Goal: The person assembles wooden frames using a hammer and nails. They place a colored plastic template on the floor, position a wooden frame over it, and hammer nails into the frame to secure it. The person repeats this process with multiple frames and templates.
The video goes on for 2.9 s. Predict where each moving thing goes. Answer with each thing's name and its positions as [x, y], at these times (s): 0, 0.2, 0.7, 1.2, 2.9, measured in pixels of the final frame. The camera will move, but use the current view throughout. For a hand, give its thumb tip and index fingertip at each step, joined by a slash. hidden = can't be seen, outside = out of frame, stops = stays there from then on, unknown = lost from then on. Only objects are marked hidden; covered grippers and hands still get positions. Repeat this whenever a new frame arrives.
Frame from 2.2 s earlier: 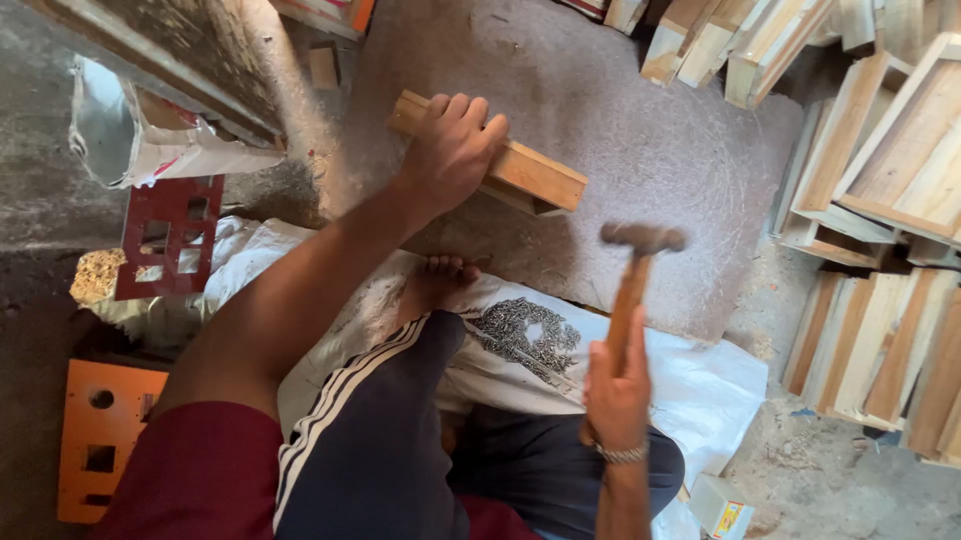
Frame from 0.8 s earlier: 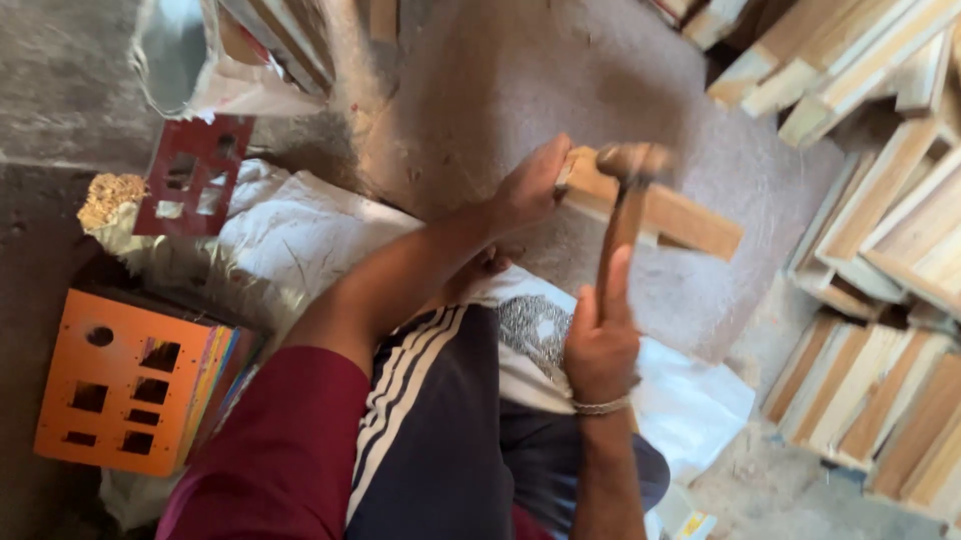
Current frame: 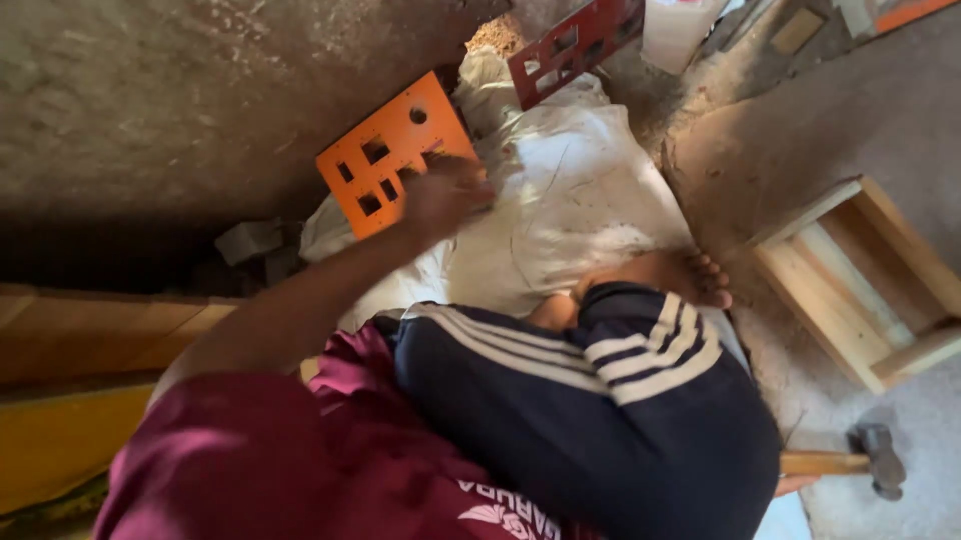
wooden-handled ball-peen hammer: [833, 463] [813, 471] [797, 474] [852, 469] [870, 473]
orange plastic template with cutouts: [396, 154] [395, 150] [641, 198] [919, 302] [893, 314]
left hand: [483, 191]/[472, 172] [415, 211]/[402, 185] [580, 275]/[577, 246] [852, 330]/[858, 312] [844, 204]/[816, 207]
right hand: [765, 463]/[812, 485] [756, 448]/[802, 469] [751, 452]/[793, 479] [794, 433]/[878, 467] [868, 392]/[925, 413]

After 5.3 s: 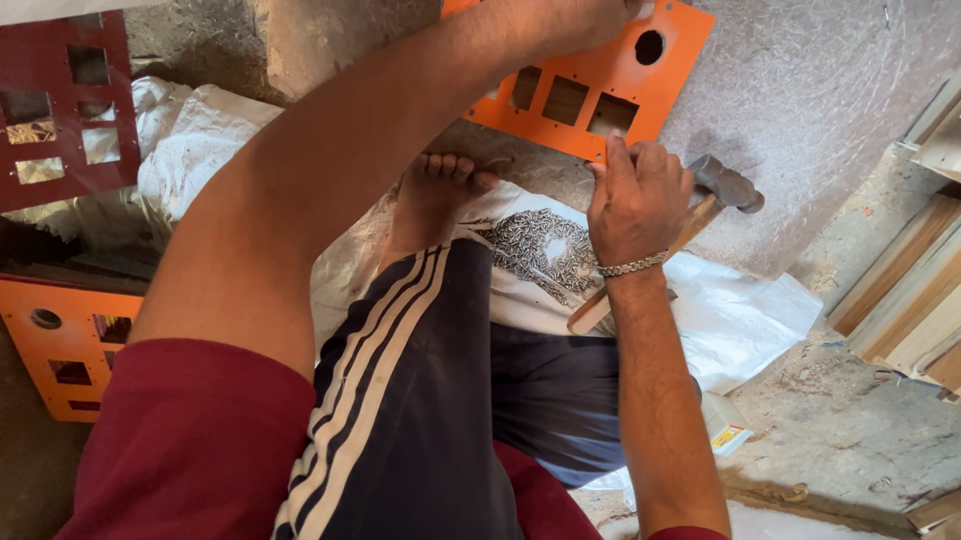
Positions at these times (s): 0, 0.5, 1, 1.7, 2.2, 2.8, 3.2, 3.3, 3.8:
wooden-handled ball-peen hammer: [679, 235] [679, 235] [657, 259] [669, 248] [662, 238] [674, 242] [684, 214] [691, 187] [679, 118]
orange plastic template with cutouts: [586, 67] [595, 53] [558, 67] stops
right hand: [590, 162]/[615, 133] [591, 147]/[619, 123] [640, 252]/[684, 232] [612, 287]/[611, 281] [606, 281]/[609, 265] [655, 292]/[646, 259] [625, 266]/[690, 235] [628, 248]/[698, 214] [632, 197]/[690, 146]

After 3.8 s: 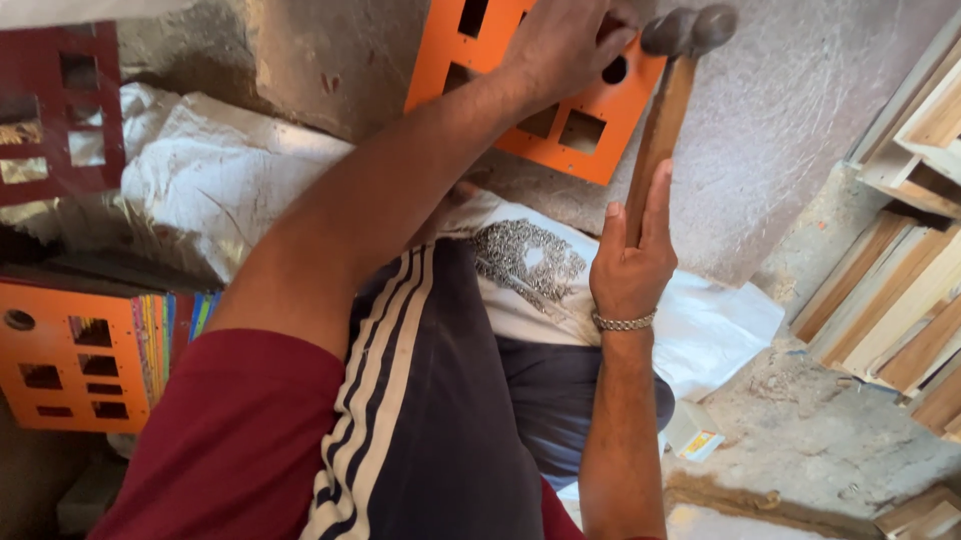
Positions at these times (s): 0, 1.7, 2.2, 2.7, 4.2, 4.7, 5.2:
wooden-handled ball-peen hammer: [659, 135] [664, 235] [664, 235] [664, 235] [666, 176] [660, 131] [654, 127]
right hand: [617, 208]/[670, 161] [501, 265]/[508, 250] [658, 183]/[651, 180] [649, 71]/[644, 71] [618, 240]/[680, 203] [617, 201]/[668, 154] [618, 202]/[669, 153]

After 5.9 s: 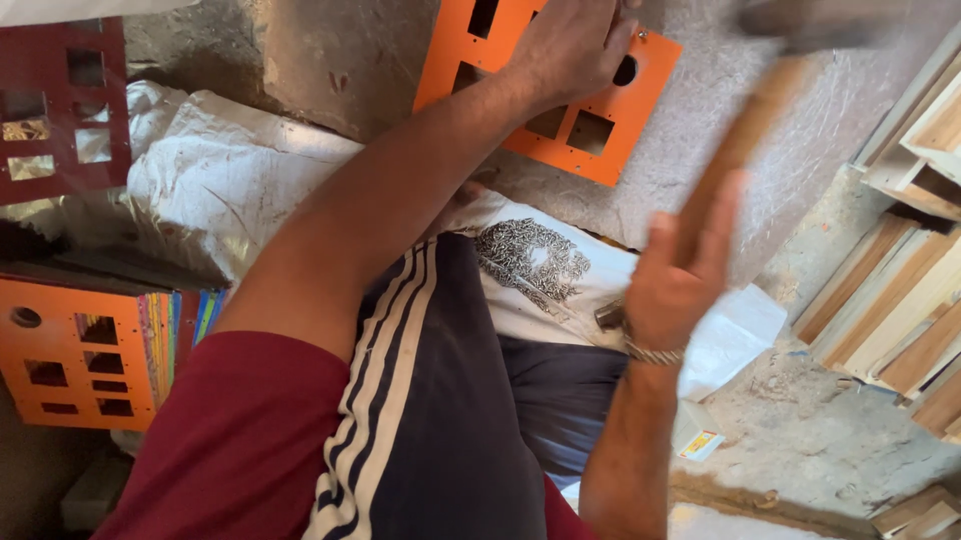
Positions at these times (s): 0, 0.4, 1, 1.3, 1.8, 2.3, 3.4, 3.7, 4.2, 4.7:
wooden-handled ball-peen hammer: [736, 150] [652, 121] [789, 157] [673, 160] [626, 285] [625, 280] [632, 277] [617, 274] [622, 267] [618, 275]
left hand: [633, 16]/[626, 6] [612, 15]/[614, 2] [610, 25]/[608, 20] [614, 24]/[618, 5] outside outside/[633, 22] [510, 256]/[510, 252] [505, 248]/[506, 242] [539, 78]/[533, 88] [494, 3]/outside
right hand: [673, 221]/[745, 189] [611, 198]/[662, 152] [665, 218]/[745, 213] [613, 222]/[672, 191] [595, 306]/[639, 283] [597, 299]/[638, 275] [602, 296]/[642, 270] [593, 289]/[631, 262] stops

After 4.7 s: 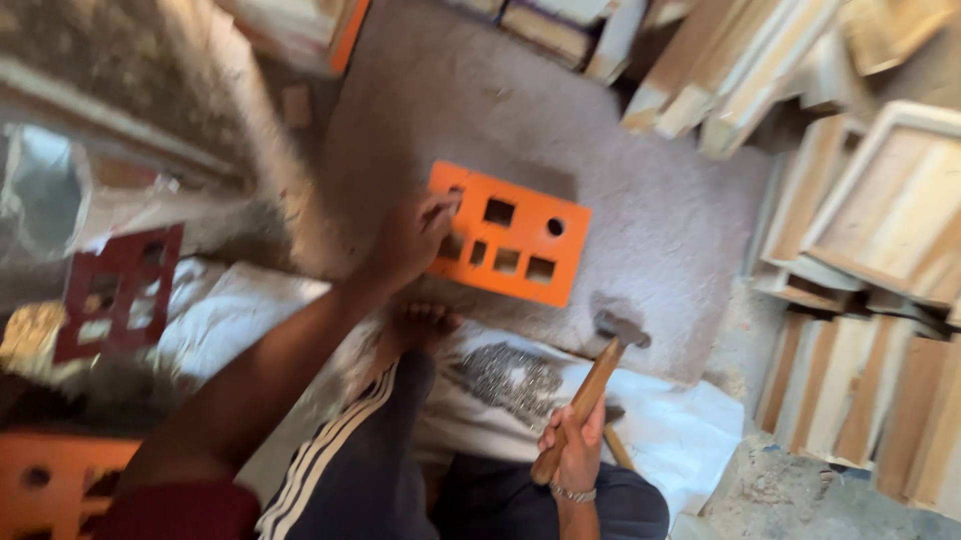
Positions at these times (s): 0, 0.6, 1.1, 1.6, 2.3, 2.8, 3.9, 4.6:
wooden-handled ball-peen hammer: [589, 393] [597, 388] [558, 330] [512, 233] [506, 224] [549, 230] [523, 254] [512, 230]
left hand: [450, 210]/[456, 195] [462, 174]/[463, 168] [465, 180]/[469, 176] [461, 177]/[448, 126] [464, 181]/[439, 124] [457, 182]/[434, 124] [460, 184]/[463, 180] [462, 181]/[450, 150]
right hand: [568, 405]/[600, 379] [588, 406]/[596, 385] [532, 375]/[574, 337] [505, 292]/[526, 246] [497, 283]/[511, 236] [533, 287]/[564, 242] [504, 310]/[530, 273] [505, 295]/[528, 249]

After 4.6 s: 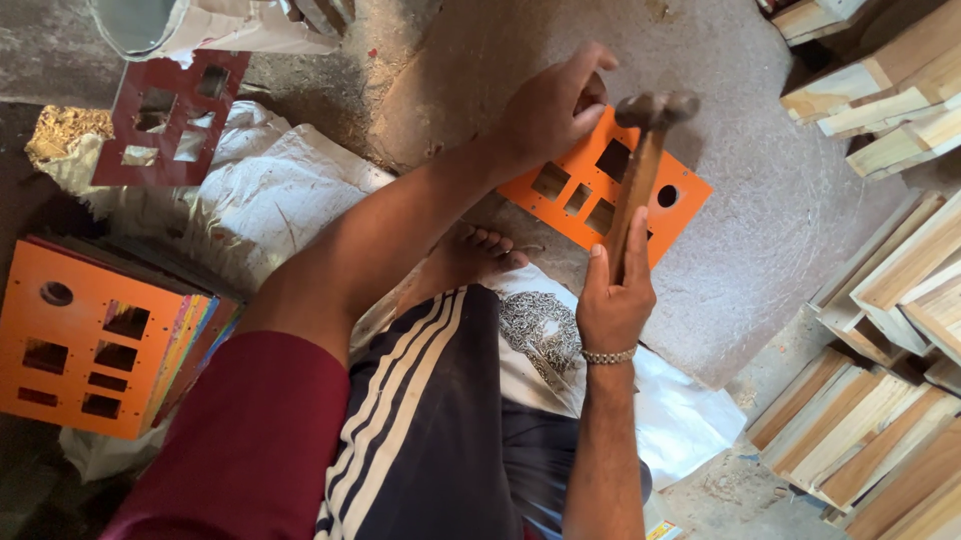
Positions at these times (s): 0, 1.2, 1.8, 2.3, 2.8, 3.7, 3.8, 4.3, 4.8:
wooden-handled ball-peen hammer: [637, 187] [632, 183] [734, 243] [612, 312] [640, 299] [568, 364] [587, 344] [613, 303] [692, 321]
rectangular wooden box frame: hidden hidden hidden hidden hidden hidden hidden [633, 161] [676, 137]
orange plastic template with cutouts: [604, 185] [604, 185] [604, 185] [604, 185] [636, 164] [613, 206] [616, 176] [632, 169] [648, 164]
left hand: [598, 109]/[606, 67] [601, 108]/[599, 55] [577, 102]/[589, 64] [588, 93]/[610, 67] [567, 176]/[550, 173] [638, 161]/[646, 140] [625, 150]/[629, 126] [636, 143]/[644, 107] [658, 175]/[696, 127]
right hand: [600, 254]/[643, 214] [600, 247]/[640, 205] [643, 259]/[704, 233] [568, 355]/[616, 329] [601, 327]/[651, 307] [542, 383]/[583, 362] [559, 359]/[602, 340] [585, 317]/[629, 303] [631, 364]/[687, 345]

